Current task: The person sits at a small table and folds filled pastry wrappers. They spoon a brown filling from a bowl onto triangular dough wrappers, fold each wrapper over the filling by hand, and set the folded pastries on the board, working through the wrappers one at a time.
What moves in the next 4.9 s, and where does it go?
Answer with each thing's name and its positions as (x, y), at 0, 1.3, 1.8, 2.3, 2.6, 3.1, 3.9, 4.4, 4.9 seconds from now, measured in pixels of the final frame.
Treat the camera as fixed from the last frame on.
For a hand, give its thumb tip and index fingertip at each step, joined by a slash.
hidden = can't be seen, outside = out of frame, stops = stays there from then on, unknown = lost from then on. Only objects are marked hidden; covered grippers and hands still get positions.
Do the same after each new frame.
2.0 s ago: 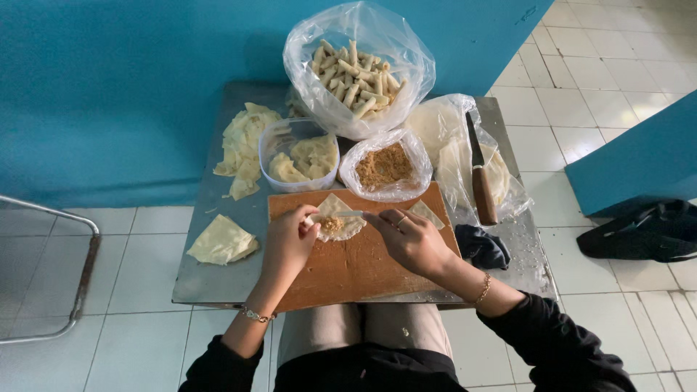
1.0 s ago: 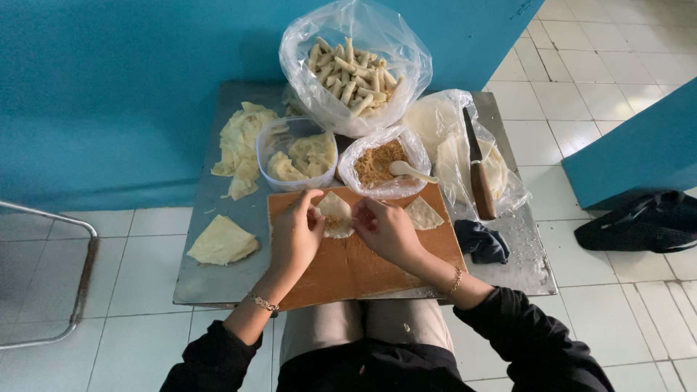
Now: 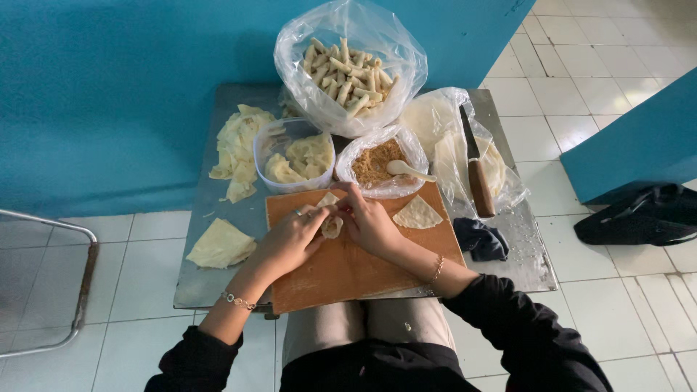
triangular dough wrapper with filling: (330, 217) (330, 213) (329, 209) (327, 206) (329, 211) (330, 207) (327, 204) (328, 202) (328, 198)
left hand: (320, 238)/(329, 210) (321, 220)/(321, 217) (324, 228)/(323, 212) (321, 222)/(322, 212) (325, 215)/(322, 215) (320, 213)/(322, 210) (315, 207)/(324, 195) (324, 211)/(328, 200) (318, 206)/(325, 197)
right hand: (338, 212)/(336, 186) (335, 220)/(340, 215) (338, 231)/(333, 220) (336, 222)/(333, 214) (335, 218)/(332, 207) (341, 227)/(334, 216) (342, 221)/(336, 211) (339, 218)/(333, 209) (342, 216)/(334, 202)

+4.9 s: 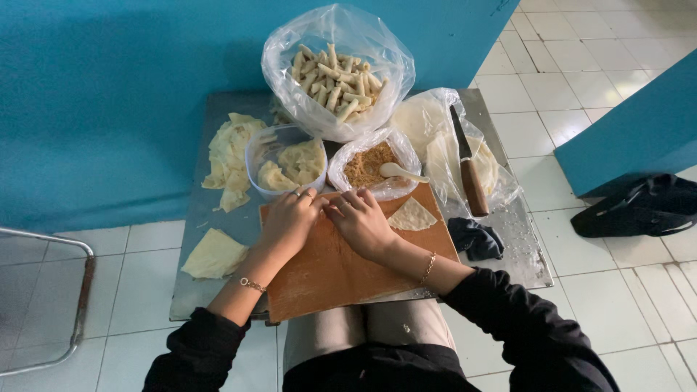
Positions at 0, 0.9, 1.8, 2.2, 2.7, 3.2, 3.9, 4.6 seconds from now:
white plastic spoon: (400, 172) (400, 172) (400, 172) (394, 164) (384, 164) (383, 162) (380, 233) (380, 242)
triangular dough wrapper: (412, 217) (412, 217) (412, 217) (414, 216) (413, 215) (382, 234) (370, 247) (370, 247)
left hand: (314, 211)/(320, 202) (297, 203)/(311, 178) (386, 222)/(371, 207) (391, 218)/(389, 215) (386, 214)/(388, 206) (358, 238)/(353, 229) (344, 256)/(336, 245) (358, 266)/(349, 255)
right hand: (337, 220)/(330, 207) (338, 195)/(324, 185) (392, 154)/(396, 141) (416, 166)/(406, 161) (404, 155)/(399, 153) (409, 154)/(406, 151) (412, 223)/(408, 218) (424, 247)/(408, 238)

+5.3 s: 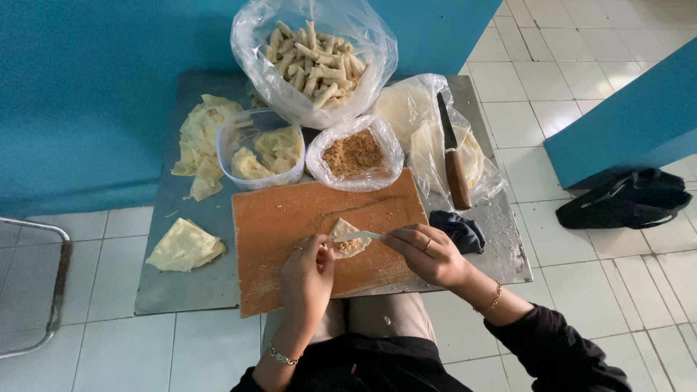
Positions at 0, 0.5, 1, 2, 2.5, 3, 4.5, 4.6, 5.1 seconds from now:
white plastic spoon: (357, 235) (390, 147) (371, 162) stops
left hand: (330, 251)/(327, 244) (336, 249)/(332, 242) (340, 252)/(337, 239) (346, 259)/(345, 236) (347, 260)/(346, 236) (351, 256)/(350, 240) (333, 235)/(332, 234) (329, 240)/(337, 233) (333, 249)/(340, 228)
right hand: (405, 248)/(386, 234) (425, 164)/(416, 152) (370, 249)/(375, 237) (365, 248)/(368, 221) (368, 244)/(375, 213) (361, 239)/(358, 211) (350, 239)/(347, 232) (351, 238)/(348, 233) (350, 249)/(350, 223)

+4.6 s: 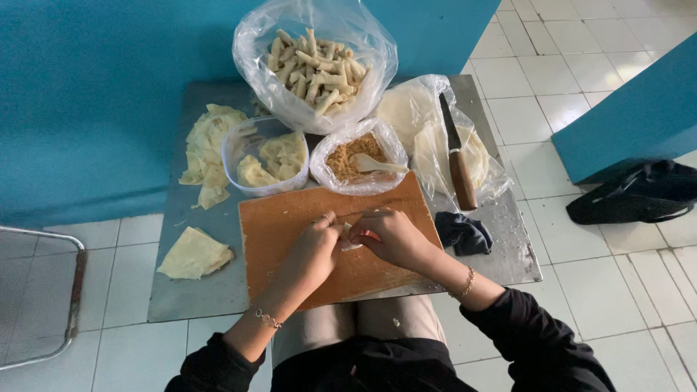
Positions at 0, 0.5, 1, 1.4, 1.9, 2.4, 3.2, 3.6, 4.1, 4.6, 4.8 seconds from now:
triangular dough wrapper: (347, 236) (349, 236) (348, 233) (345, 232) (350, 236) (344, 229) (343, 227) (340, 221) (339, 211) hidden hidden
small stack of pale yellow wrappers: (193, 254) (193, 254) (193, 254) (193, 254) (193, 254) (193, 254) (193, 254) (193, 254) (193, 254) (208, 240) (209, 242)
left hand: (336, 243)/(343, 236) (340, 252)/(346, 231) (344, 242)/(346, 232) (346, 239)/(343, 234) (334, 245)/(343, 232) (343, 237)/(335, 231) (341, 230)/(340, 226) (334, 225)/(334, 222) (292, 225)/(294, 210) (223, 252)/(212, 236) (208, 239)/(204, 235)
right hand: (358, 241)/(355, 236) (357, 253)/(356, 226) (357, 247)/(355, 237) (355, 239)/(350, 235) (359, 247)/(357, 236) (358, 243)/(349, 234) (361, 236)/(351, 226) (358, 232)/(347, 218) (344, 212)/(342, 204) (334, 78)/(341, 49) (336, 136)/(333, 112)

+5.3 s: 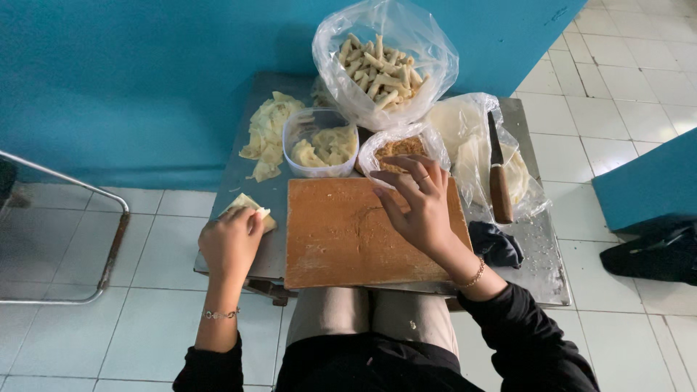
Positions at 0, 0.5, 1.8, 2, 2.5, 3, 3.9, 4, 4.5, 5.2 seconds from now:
small stack of pale yellow wrappers: (248, 211) (198, 208) (362, 245) (357, 257) (355, 255) (338, 266) (334, 255) (339, 250) (359, 239) (364, 264)
thin pale dough wrapper: hidden hidden hidden (388, 248) (386, 253) (391, 256) (412, 249) (412, 247) (424, 245) (424, 245)
left hand: (256, 213)/(250, 215) (168, 211)/(171, 212) (343, 259)/(340, 254) (339, 268)/(335, 267) (341, 259)/(335, 266) (310, 248)/(308, 247) (307, 246)/(303, 248) (312, 245)/(309, 245) (356, 266)/(343, 238) (356, 271)/(351, 245)
right hand: (379, 190)/(376, 174) (365, 209)/(363, 193) (386, 253)/(379, 248) (408, 239)/(394, 233) (389, 255)/(384, 241) (417, 251)/(410, 248) (388, 270)/(394, 261) (385, 276)/(391, 261) (369, 273)/(369, 255) (398, 242)/(392, 242)

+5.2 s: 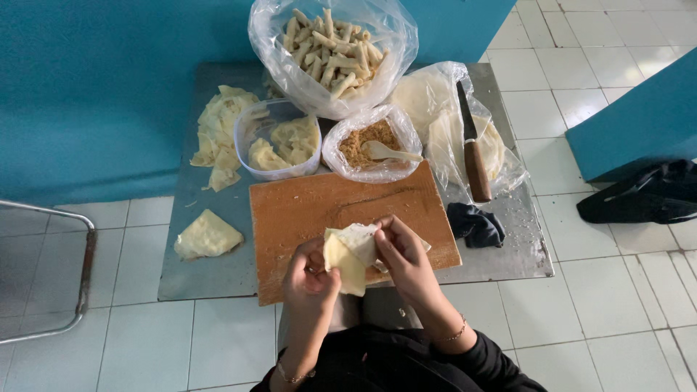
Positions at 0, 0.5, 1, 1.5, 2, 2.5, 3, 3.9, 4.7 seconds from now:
small stack of pale yellow wrappers: (344, 262) (314, 282) (246, 282) (298, 259) (335, 249) (343, 255) (341, 256) (345, 281) (337, 264)
thin pale dough wrapper: (363, 240) (362, 241) (320, 250) stops
left hand: (338, 268)/(329, 242) (294, 288)/(296, 254) (231, 294)/(225, 263) (293, 274)/(272, 244) (344, 271)/(328, 241) (354, 278)/(338, 247) (354, 281)/(336, 260) (339, 278)/(335, 275) (307, 271)/(301, 263)
right hand: (378, 232)/(372, 233) (392, 212)/(382, 215) (344, 273)/(334, 263) (344, 286)/(341, 267) (353, 270)/(352, 262) (364, 252)/(350, 250) (358, 279)/(354, 264) (356, 278)/(350, 272) (379, 246)/(370, 243)

